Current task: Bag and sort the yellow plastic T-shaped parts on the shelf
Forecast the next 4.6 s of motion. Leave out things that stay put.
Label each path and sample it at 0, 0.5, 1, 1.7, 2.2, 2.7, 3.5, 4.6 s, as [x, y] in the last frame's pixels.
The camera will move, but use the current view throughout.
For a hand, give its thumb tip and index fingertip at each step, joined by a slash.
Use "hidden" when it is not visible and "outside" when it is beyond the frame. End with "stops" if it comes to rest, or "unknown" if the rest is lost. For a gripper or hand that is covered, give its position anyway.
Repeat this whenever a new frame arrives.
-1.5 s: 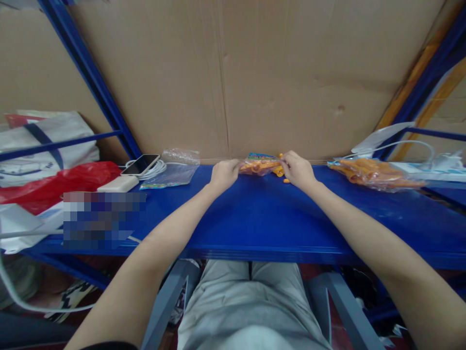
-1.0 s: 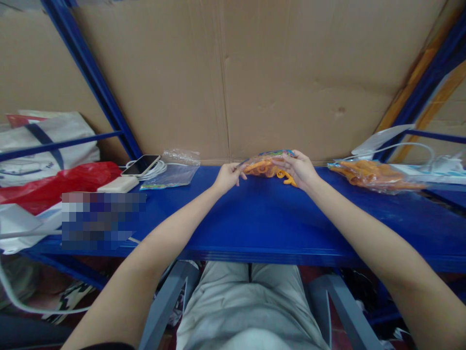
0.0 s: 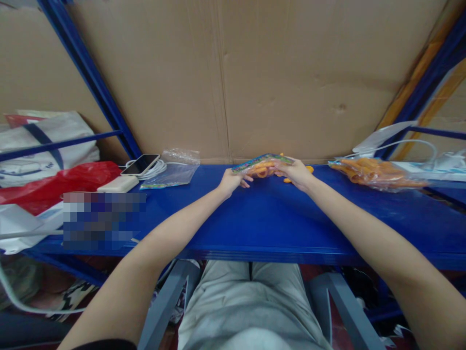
clear plastic bag with colorful header: [262, 163] [263, 162] [263, 159] [264, 153] [267, 150] [259, 151] [258, 174] [259, 176]
left hand: [252, 166]/[252, 170] [249, 165]/[248, 165] [247, 163]/[250, 166] [247, 163]/[251, 168] [240, 149]/[245, 152] [235, 151]/[228, 131] [243, 159]/[241, 162] [238, 160]/[239, 159]
right hand: [268, 164]/[271, 160] [271, 157]/[276, 158] [272, 154]/[277, 155] [279, 146]/[279, 149] [291, 140]/[283, 138] [297, 136]/[285, 149] [275, 158]/[281, 158] [277, 167]/[278, 159]

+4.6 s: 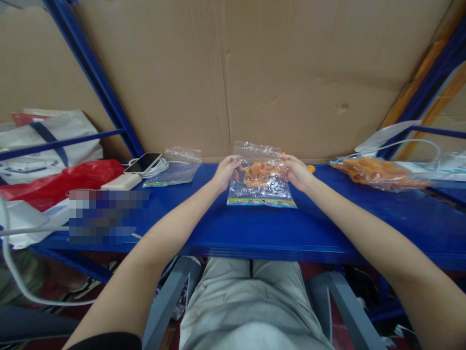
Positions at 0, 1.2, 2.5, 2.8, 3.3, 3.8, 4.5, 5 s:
clear plastic bag with colorful header: [261, 175] [266, 163] [266, 140] [273, 132] [279, 146] [270, 133] [180, 163] [176, 163]
left hand: [240, 159]/[240, 158] [235, 149]/[238, 155] [248, 165]/[248, 162] [250, 167]/[247, 159] [243, 171]/[257, 153] [243, 162]/[256, 156] [176, 177]/[176, 179] unknown
right hand: [279, 167]/[279, 158] [285, 151]/[291, 153] [287, 154]/[290, 154] [298, 152]/[296, 153] [299, 150]/[298, 152] [303, 137]/[301, 143] [272, 165]/[274, 166] [268, 183]/[263, 178]

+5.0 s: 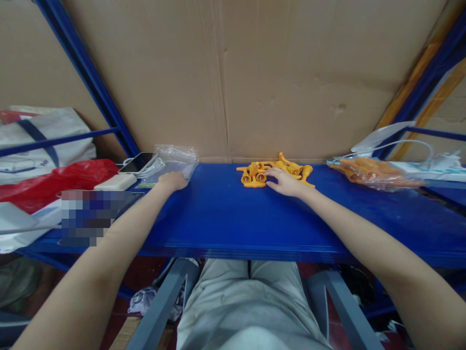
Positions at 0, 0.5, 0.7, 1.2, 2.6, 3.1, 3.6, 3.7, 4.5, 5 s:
clear plastic bag with colorful header: [366, 170] [366, 170] [366, 170] [366, 170] [365, 170] [360, 167] [355, 163] [353, 162] [281, 161] [275, 159]
right hand: [266, 183]/[260, 178] [265, 186]/[257, 178] [264, 184]/[257, 176] [263, 181]/[260, 175] [357, 166]/[344, 158] unknown

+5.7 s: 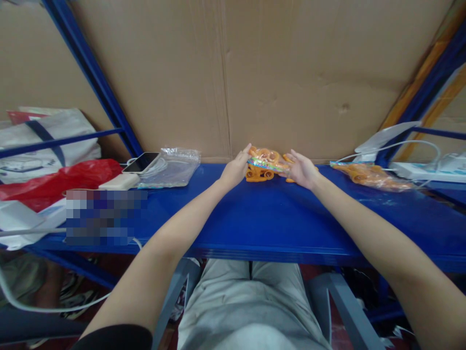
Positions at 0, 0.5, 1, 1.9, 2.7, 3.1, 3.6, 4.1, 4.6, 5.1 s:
left hand: [244, 162]/[254, 147] [246, 168]/[251, 162] [243, 168]/[247, 167] [254, 160]/[255, 163] [256, 159]/[253, 152] [255, 157]/[257, 161] [250, 155]/[253, 158] [255, 163]/[256, 163] [252, 159]/[255, 161] [256, 165]/[258, 160]
right hand: [286, 152]/[282, 157] [287, 157]/[286, 152] [278, 167]/[276, 156] [283, 152]/[286, 154] [282, 151]/[289, 158] [280, 152]/[287, 160] [275, 164]/[275, 154] [282, 164]/[275, 159] [282, 163]/[280, 165] [278, 157]/[285, 160]

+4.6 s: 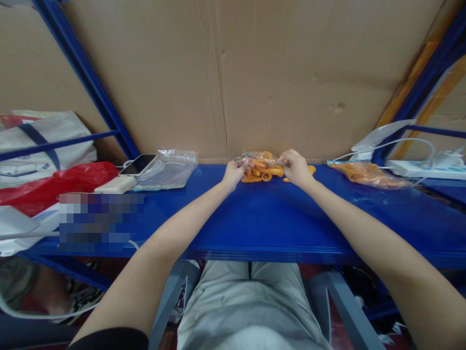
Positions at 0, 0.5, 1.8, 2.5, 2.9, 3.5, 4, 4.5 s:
clear plastic bag with colorful header: [258, 161] [261, 161] [258, 160] [262, 154] [267, 154] [260, 153] [259, 157] [268, 153]
left hand: [250, 160]/[252, 161] [253, 165]/[255, 160] [252, 164]/[252, 159] [251, 158]/[252, 159] [252, 162]/[251, 155] [250, 157]/[251, 160] [251, 163]/[251, 156] [258, 161]/[263, 151]
right hand: [279, 162]/[277, 165] [274, 157]/[282, 159] [273, 157]/[278, 158] [274, 152]/[280, 157] [280, 152]/[287, 156] [275, 149]/[279, 154] [271, 156]/[277, 156] [282, 144]/[286, 146]

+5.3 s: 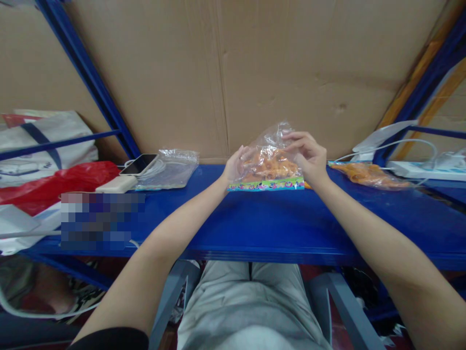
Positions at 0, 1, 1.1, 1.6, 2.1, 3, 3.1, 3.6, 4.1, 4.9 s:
clear plastic bag with colorful header: [269, 160] [260, 179] [261, 178] [274, 163] [276, 163] [281, 161] [280, 161] [280, 162] [281, 161] [286, 156]
left hand: [246, 140]/[253, 143] [237, 141]/[245, 152] [237, 142]/[246, 153] [249, 146]/[249, 158] [256, 153]/[251, 161] [260, 159]/[260, 151] [259, 159]/[260, 152] [263, 160]/[260, 154] [259, 160]/[259, 151] [259, 164]/[262, 158]
right hand: [284, 147]/[286, 152] [274, 150]/[281, 161] [276, 148]/[283, 160] [296, 136]/[295, 148] [300, 137]/[297, 147] [302, 137]/[302, 148] [301, 138]/[302, 148] [301, 141]/[305, 149] [301, 143]/[306, 151] [309, 147]/[311, 152]

